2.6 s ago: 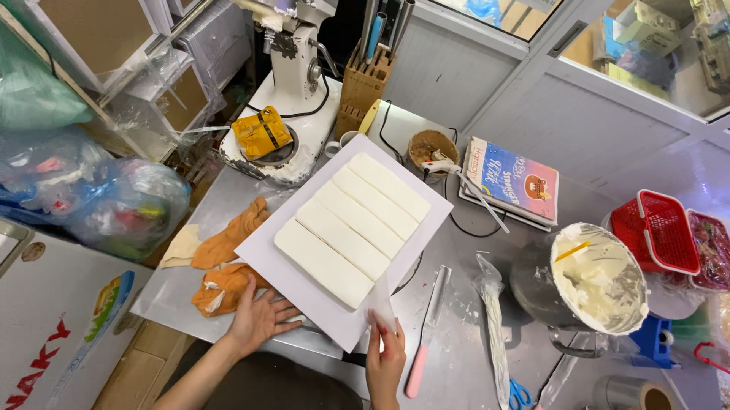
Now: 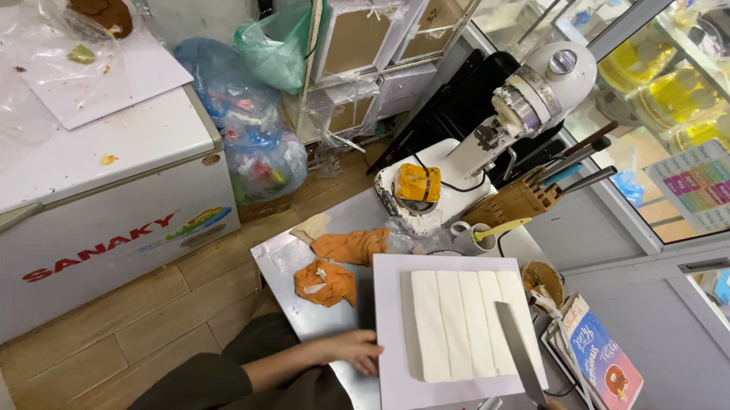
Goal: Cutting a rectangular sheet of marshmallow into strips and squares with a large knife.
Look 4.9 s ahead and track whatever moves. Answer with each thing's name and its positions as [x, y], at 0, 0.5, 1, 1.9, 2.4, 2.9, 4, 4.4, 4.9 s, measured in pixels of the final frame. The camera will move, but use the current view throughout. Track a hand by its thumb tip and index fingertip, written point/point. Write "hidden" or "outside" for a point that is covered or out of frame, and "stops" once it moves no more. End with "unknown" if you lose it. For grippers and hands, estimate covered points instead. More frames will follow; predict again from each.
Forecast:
large knife with black handle: [520, 355] [506, 358] [459, 353] [470, 296] [470, 266] [468, 261] [462, 264] [460, 277] [458, 289]
white rectangular board: [459, 330] [469, 333] [472, 312] [464, 316] [460, 315] stops
white marshmallow sheet: [470, 325] [487, 325] [488, 306] [482, 308] [477, 307] stops
left hand: [381, 354]/[382, 358] [380, 322]/[379, 319] [390, 360]/[388, 351] [388, 372]/[393, 365] [384, 372]/[388, 366] [389, 330]/[386, 334] [395, 317]/[385, 321] stops
right hand: [538, 391]/[533, 382] outside/[520, 379] [430, 404]/[458, 384] [453, 338]/[478, 314] [459, 300]/[478, 278] [459, 292]/[473, 272] [462, 291]/[467, 271] [462, 296]/[467, 276] [461, 312]/[466, 288]

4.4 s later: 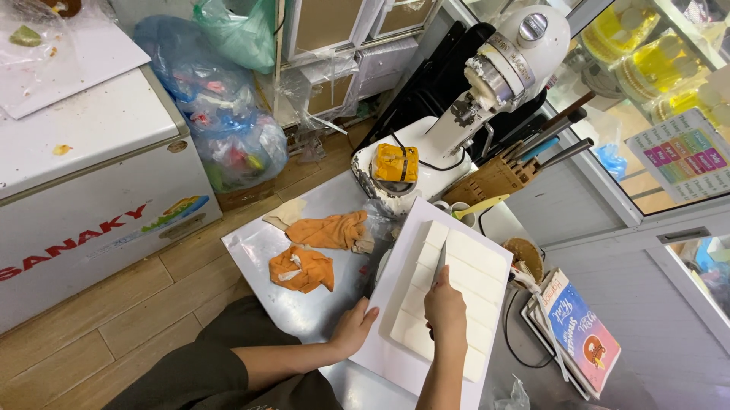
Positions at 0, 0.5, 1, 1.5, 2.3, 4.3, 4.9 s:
large knife with black handle: [439, 268] [437, 279] [434, 295] [429, 315] [421, 338] [320, 330] [329, 284]
left hand: [377, 308]/[366, 314] [376, 307]/[366, 313] [377, 307]/[366, 313] [378, 308]/[367, 313] [377, 308]/[368, 312] [279, 286]/[265, 273] [260, 256]/[265, 252]
right hand: [440, 287]/[446, 266] [439, 303]/[445, 279] [433, 317]/[442, 294] [427, 339]/[438, 315] [413, 369]/[433, 353] [325, 383]/[333, 379] [305, 329]/[317, 326]

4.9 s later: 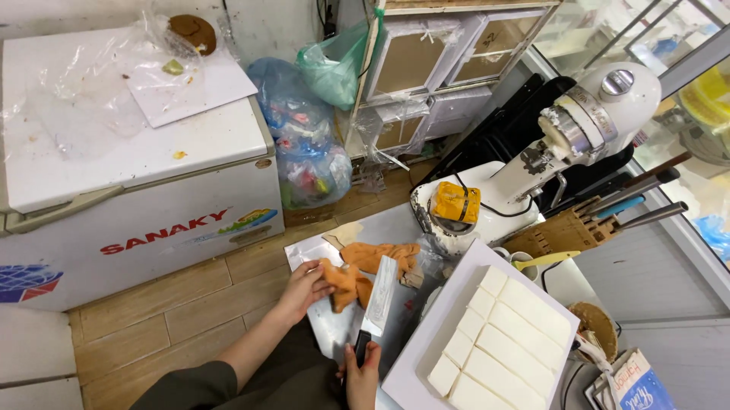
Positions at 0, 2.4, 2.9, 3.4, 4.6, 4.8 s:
large knife with black handle: [376, 306] hidden hidden outside [535, 322] [533, 321]
white rectangular board: [484, 343] [500, 361] [496, 354] [497, 358] [486, 344] [486, 344]
white marshmallow sheet: [502, 346] [511, 358] [510, 350] [512, 356] [504, 342] [504, 342]
left hand: [319, 266]/[323, 263] [413, 394]/[417, 367] [410, 328]/[411, 322] [411, 332]/[412, 320] [419, 318]/[416, 307] [420, 317]/[417, 307]

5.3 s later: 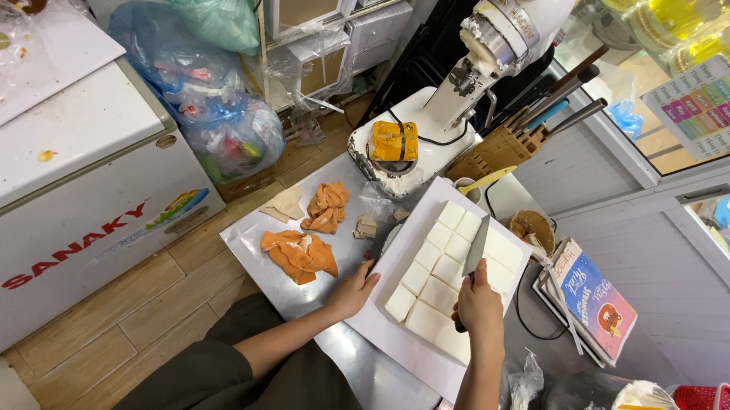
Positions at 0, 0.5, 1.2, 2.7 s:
large knife with black handle: [474, 253] [467, 259] [469, 268] [458, 286]
left hand: [377, 275]/[372, 261] [377, 275]/[372, 256] [379, 274]/[382, 251] [381, 273]/[384, 250]
right hand: [468, 280]/[481, 258] [465, 277]/[473, 256] [466, 289]/[475, 267] [457, 304]/[466, 281]

